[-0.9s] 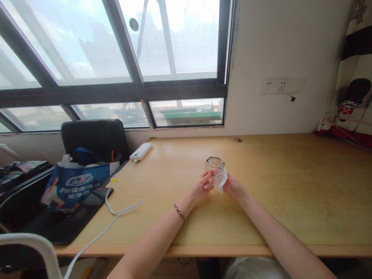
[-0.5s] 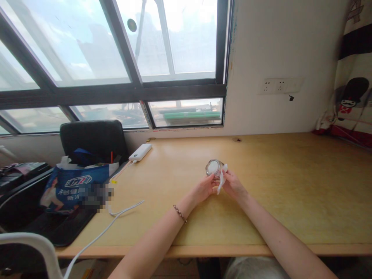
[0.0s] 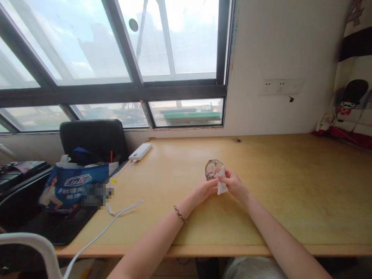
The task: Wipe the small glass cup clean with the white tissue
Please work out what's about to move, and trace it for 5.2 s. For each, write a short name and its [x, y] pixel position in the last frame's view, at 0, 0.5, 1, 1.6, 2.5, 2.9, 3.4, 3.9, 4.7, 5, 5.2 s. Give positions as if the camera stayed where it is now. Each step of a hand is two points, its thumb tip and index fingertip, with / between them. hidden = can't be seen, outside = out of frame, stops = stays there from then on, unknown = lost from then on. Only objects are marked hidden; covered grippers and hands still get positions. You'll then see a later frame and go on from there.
small clear glass cup: [214, 170] [216, 172] [227, 172] [222, 175] [223, 173] [225, 172] hidden hidden [217, 173] stops
white tissue: [221, 182] [221, 191] [208, 180] [217, 169] [211, 172] [213, 171] [218, 171] [212, 172] [215, 186] [212, 184] [211, 183]
left hand: [219, 180]/[223, 173] [222, 183]/[222, 172] [212, 180]/[210, 175] [217, 177]/[221, 172] [213, 177]/[216, 182] [218, 181]/[223, 173] [224, 190]/[233, 182] [222, 185]/[229, 175] [209, 170]/[216, 171] [206, 168]/[214, 170] [207, 170]/[211, 170]
right hand: [218, 178]/[216, 172] [227, 167]/[222, 174] [235, 164]/[233, 167] [228, 167]/[227, 171] [231, 165]/[227, 169] [233, 165]/[229, 165] unknown

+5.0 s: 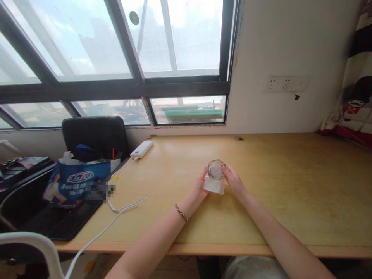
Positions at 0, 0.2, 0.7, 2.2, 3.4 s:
white tissue: [214, 183] [213, 182] [211, 165] [214, 171] [211, 170]
left hand: [208, 167]/[216, 169] [209, 168]/[212, 168] [210, 169]/[212, 167] [224, 182]/[223, 187] [226, 183]/[223, 183]

